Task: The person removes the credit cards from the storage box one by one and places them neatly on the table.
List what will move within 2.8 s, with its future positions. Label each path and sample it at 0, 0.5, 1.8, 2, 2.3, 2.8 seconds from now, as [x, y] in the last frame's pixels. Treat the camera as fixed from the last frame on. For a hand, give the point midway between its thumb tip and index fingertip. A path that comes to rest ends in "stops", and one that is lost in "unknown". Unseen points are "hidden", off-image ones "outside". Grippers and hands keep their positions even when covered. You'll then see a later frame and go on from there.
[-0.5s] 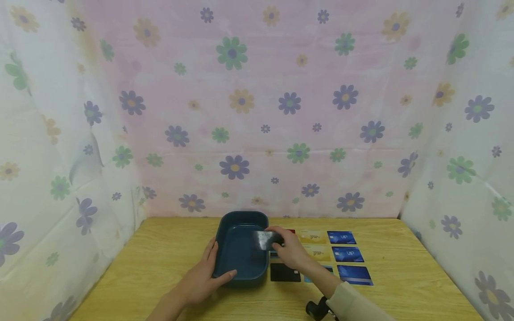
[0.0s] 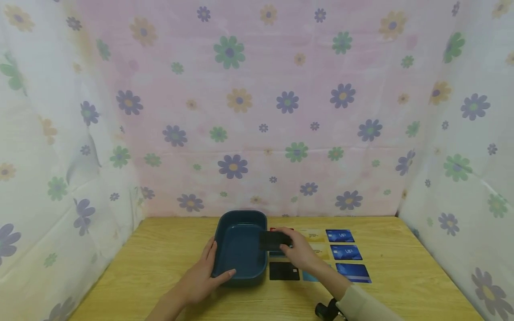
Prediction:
black credit card: [275, 241] [284, 246] [288, 292] [286, 295] stops
right hand: [271, 238] [279, 240] [284, 289] [282, 291] [280, 293] [279, 295]

